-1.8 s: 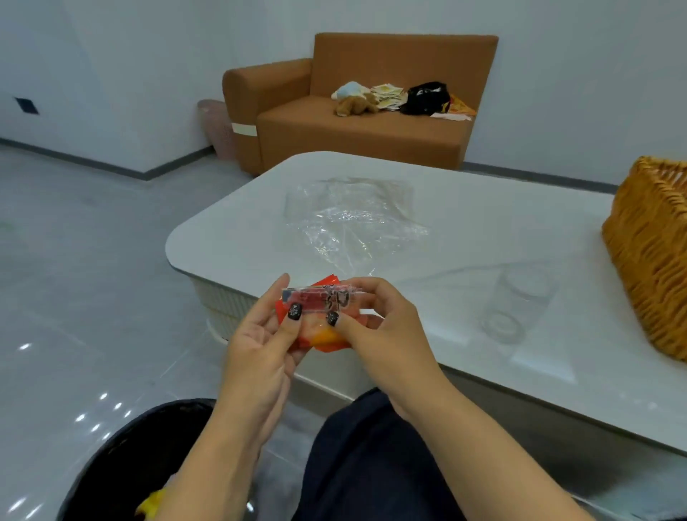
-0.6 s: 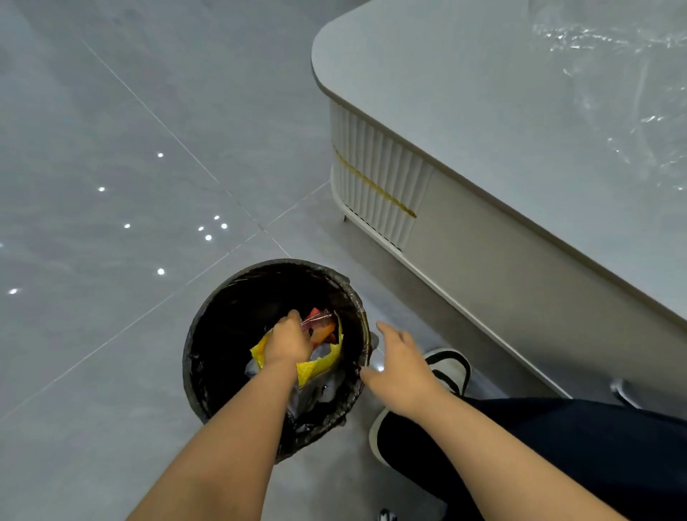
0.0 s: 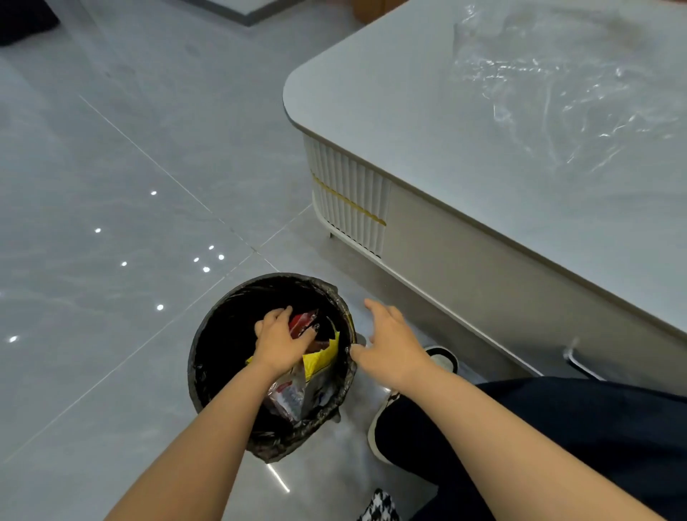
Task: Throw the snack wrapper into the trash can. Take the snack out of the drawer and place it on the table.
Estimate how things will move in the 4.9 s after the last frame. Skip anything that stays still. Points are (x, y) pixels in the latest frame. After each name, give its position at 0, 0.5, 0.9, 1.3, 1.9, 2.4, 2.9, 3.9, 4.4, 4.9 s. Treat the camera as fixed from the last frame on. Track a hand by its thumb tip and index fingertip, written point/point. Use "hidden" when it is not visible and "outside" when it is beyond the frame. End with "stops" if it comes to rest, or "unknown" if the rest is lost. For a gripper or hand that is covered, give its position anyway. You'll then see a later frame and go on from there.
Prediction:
red snack wrapper: (303, 323) hidden hidden hidden hidden (303, 343) (303, 343) (303, 343) hidden hidden
clear plastic cup: outside outside outside outside outside (422, 271) (269, 330) (294, 337) hidden hidden
left hand: (311, 327)/(287, 305) (398, 306)/(388, 265) outside outside outside (457, 268)/(423, 230) (280, 355)/(246, 348) (292, 356)/(277, 325) (395, 272)/(383, 231) outside
right hand: (348, 341)/(363, 294) (483, 297)/(497, 248) outside outside outside (436, 327)/(460, 242) (327, 404)/(329, 341) (348, 381)/(345, 331) (509, 288)/(505, 185) outside

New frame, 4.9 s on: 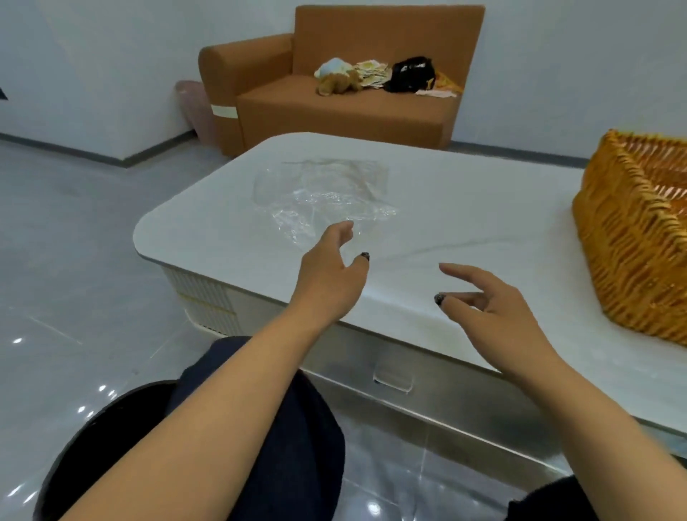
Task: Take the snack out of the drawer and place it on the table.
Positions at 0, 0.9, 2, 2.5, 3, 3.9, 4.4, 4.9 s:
white table drawer: (394, 378) (407, 380) (384, 436) (372, 491) stops
bunch of yellow and green jelly cups: hidden hidden hidden hidden (476, 469) (482, 464) (575, 341) (535, 302)
pink and yellow jelly cup pair: hidden hidden hidden (454, 402) (460, 413) (460, 420) (464, 420) (490, 324)
left hand: (363, 252)/(352, 218) (404, 387)/(411, 379) (401, 404)/(397, 330) (426, 431)/(432, 363) (429, 431)/(482, 404) (454, 412)/(458, 398) (454, 403)/(459, 399) (473, 318)/(479, 314)
right hand: (438, 294)/(434, 259) (490, 361)/(489, 336) (474, 469)/(465, 458) (464, 518)/(467, 466) (457, 491)/(471, 432) (463, 465)/(467, 441) (563, 343)/(561, 312) (534, 308)/(545, 283)

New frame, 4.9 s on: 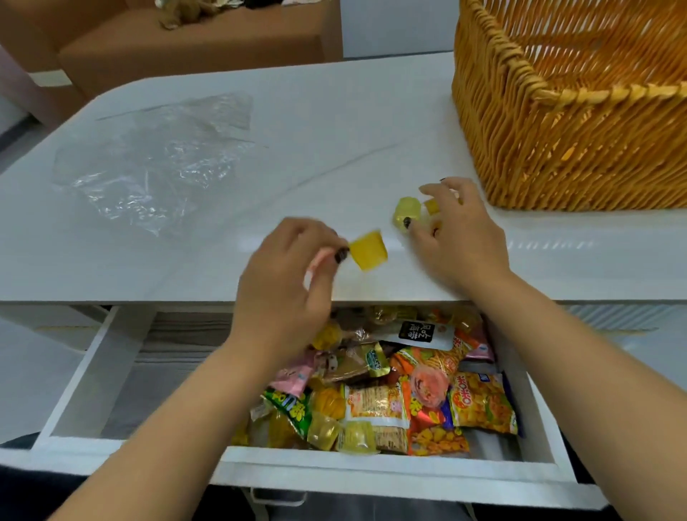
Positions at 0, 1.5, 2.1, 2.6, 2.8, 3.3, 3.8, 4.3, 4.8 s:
bunch of yellow and green jelly cups: (421, 211) (420, 181) stops
pink and yellow jelly cup pair: (352, 254) (356, 154) stops
pink snack packet: (293, 376) hidden (285, 358) (268, 330) (276, 343) (321, 245) (346, 196) (343, 173) (337, 177)
pair of pale green jelly cups: (340, 434) (340, 434) (324, 441) (332, 442) (341, 446) (361, 374) (399, 209) (384, 190) (387, 199)
left hand: (330, 253)/(339, 246) (320, 412)/(329, 359) (271, 369)/(279, 341) (270, 340)/(273, 333) (278, 338)/(287, 329) (319, 236)/(318, 233) (333, 185)/(306, 182) (353, 209)/(350, 188) (331, 221)/(330, 195)
right hand: (414, 219)/(422, 187) (414, 423)/(398, 423) (308, 466)/(302, 426) (317, 462)/(325, 444) (330, 463)/(347, 451) (348, 387)/(349, 375) (389, 224)/(406, 191) (380, 202)/(409, 174) (400, 206)/(408, 194)

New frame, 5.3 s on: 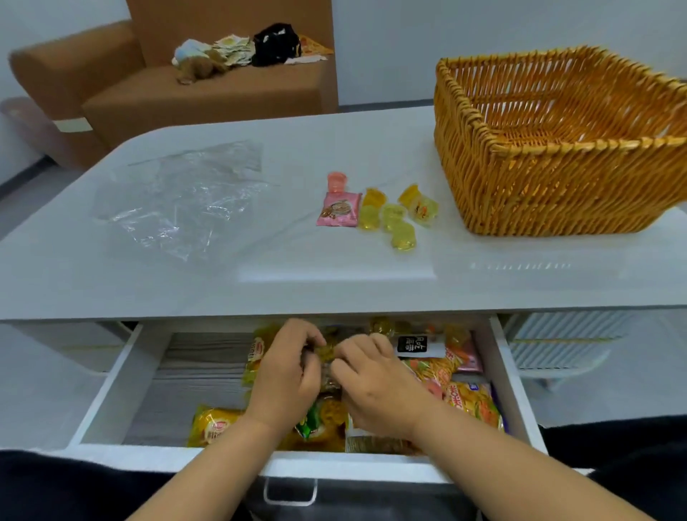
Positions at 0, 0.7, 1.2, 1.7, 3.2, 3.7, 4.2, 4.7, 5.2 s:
yellow wrapped cake: (261, 350) (264, 352) (261, 362) (282, 368) (412, 330) (401, 337) (391, 337) (373, 342) (327, 355)
orange jelly cup and green-brown snack packet: (327, 358) (320, 369) (344, 357) (371, 345) (422, 250) (437, 235) (435, 239) (427, 236) (427, 250)
left hand: (312, 352)/(324, 347) (279, 375)/(254, 342) (262, 365)/(251, 353) (288, 379)/(295, 368) (424, 349)/(411, 333) (415, 349)/(397, 334) (400, 349)/(374, 358) (381, 357)/(370, 331) (346, 386)/(335, 346)
right hand: (350, 395)/(338, 377) (317, 420)/(304, 360) (366, 385)/(326, 356) (381, 364)/(335, 332) (420, 257)/(398, 214) (436, 241)/(413, 196) (440, 246)/(409, 205) (430, 235)/(426, 223) (395, 262)/(422, 238)

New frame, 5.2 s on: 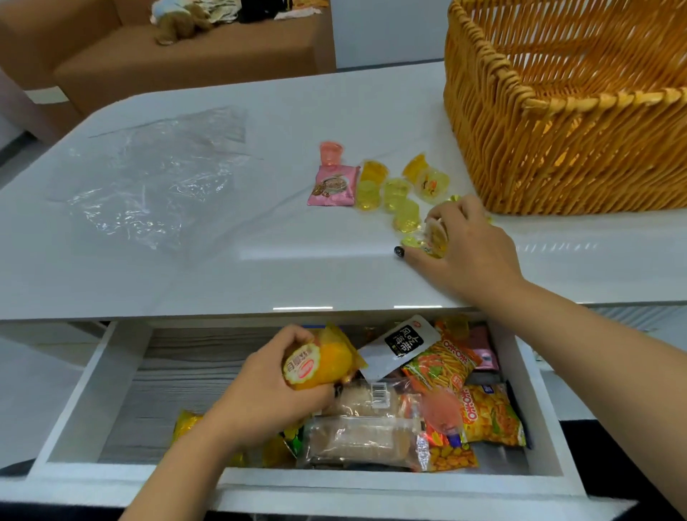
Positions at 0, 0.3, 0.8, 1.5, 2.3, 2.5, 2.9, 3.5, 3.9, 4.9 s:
yellow wrapped cake: (320, 362) (326, 236) (359, 166) (344, 164) stops
orange jelly cup and green-brown snack packet: (437, 233) (435, 224) (424, 188) (430, 171) stops
pink jelly cup: (441, 410) (441, 410) (441, 410) (441, 410) (438, 424) (463, 418) (528, 380) (534, 382) (519, 384) (579, 370)
pair of yellow-green jelly cups: hidden hidden hidden hidden hidden hidden hidden (409, 346) (423, 340) (454, 328)
left hand: (341, 398)/(328, 350) (358, 259)/(326, 225) (377, 178)/(335, 137) (369, 221)/(333, 158) (355, 393)/(372, 370) (365, 384)/(381, 359) (472, 372)/(463, 333) (399, 389)/(387, 352) (426, 344)/(407, 342) (467, 339)/(438, 325)
right hand: (400, 249)/(431, 219) (411, 243)/(445, 221) (395, 211)/(416, 209) (411, 263)/(411, 262) (457, 426)/(442, 423) (473, 414)/(459, 403) (546, 377)/(545, 374) (553, 369)/(522, 348) (542, 369)/(521, 352) (586, 361)/(550, 331)

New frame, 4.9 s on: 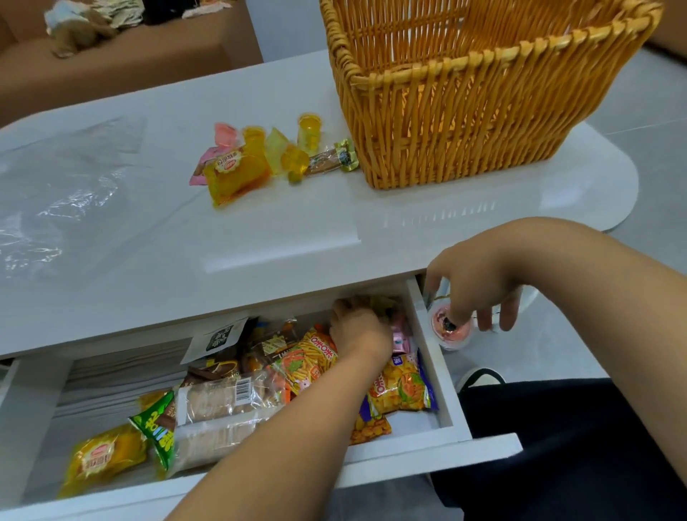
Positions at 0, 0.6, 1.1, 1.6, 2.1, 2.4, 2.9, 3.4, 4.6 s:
pink jelly cup: (451, 324) (308, 225) (266, 177) (237, 164) stops
pair of yellow-green jelly cups: (370, 305) (262, 276) (257, 174) (236, 172) (207, 175) stops
clear packet of brown wafers: (225, 419) (225, 419) (225, 419) (225, 419) (225, 419) (191, 424) (229, 402) (206, 273) (272, 166)
green pea packet with small brown packet: (157, 425) (157, 425) (157, 425) (157, 425) (157, 425) (157, 425) (164, 422) (149, 415) (182, 188)
left hand: (381, 313)/(357, 304) (267, 296)/(262, 272) (259, 184)/(246, 175) (247, 182)/(224, 154) (190, 305)/(207, 282) (117, 421)/(133, 388) (197, 393)/(184, 364) (197, 385)/(178, 371) (190, 168)/(135, 158)
right hand: (453, 315)/(432, 292) (325, 227)/(331, 216) (297, 185)/(300, 189) (291, 181)/(298, 189) (288, 294)/(285, 280) (217, 447)/(183, 404) (241, 433)/(208, 341) (209, 328)/(208, 217) (276, 210)/(299, 191)

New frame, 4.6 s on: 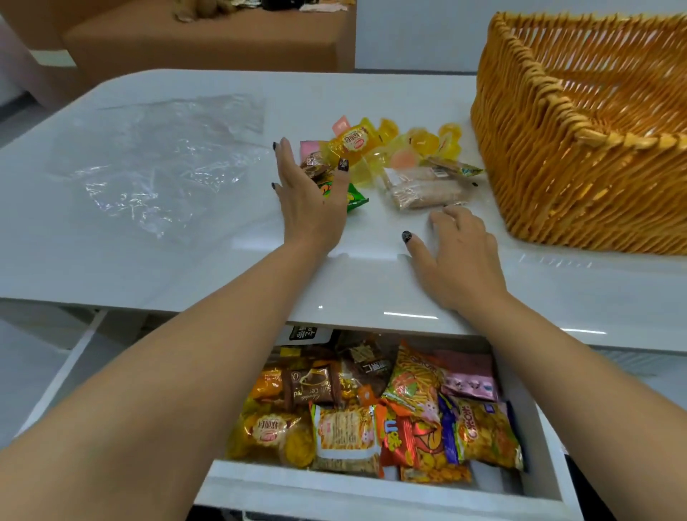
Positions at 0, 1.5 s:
green pea packet with small brown packet: (337, 189) (324, 205)
left hand: (342, 170)/(285, 144) (281, 398)/(279, 367)
right hand: (413, 233)/(431, 217) (363, 453)/(381, 421)

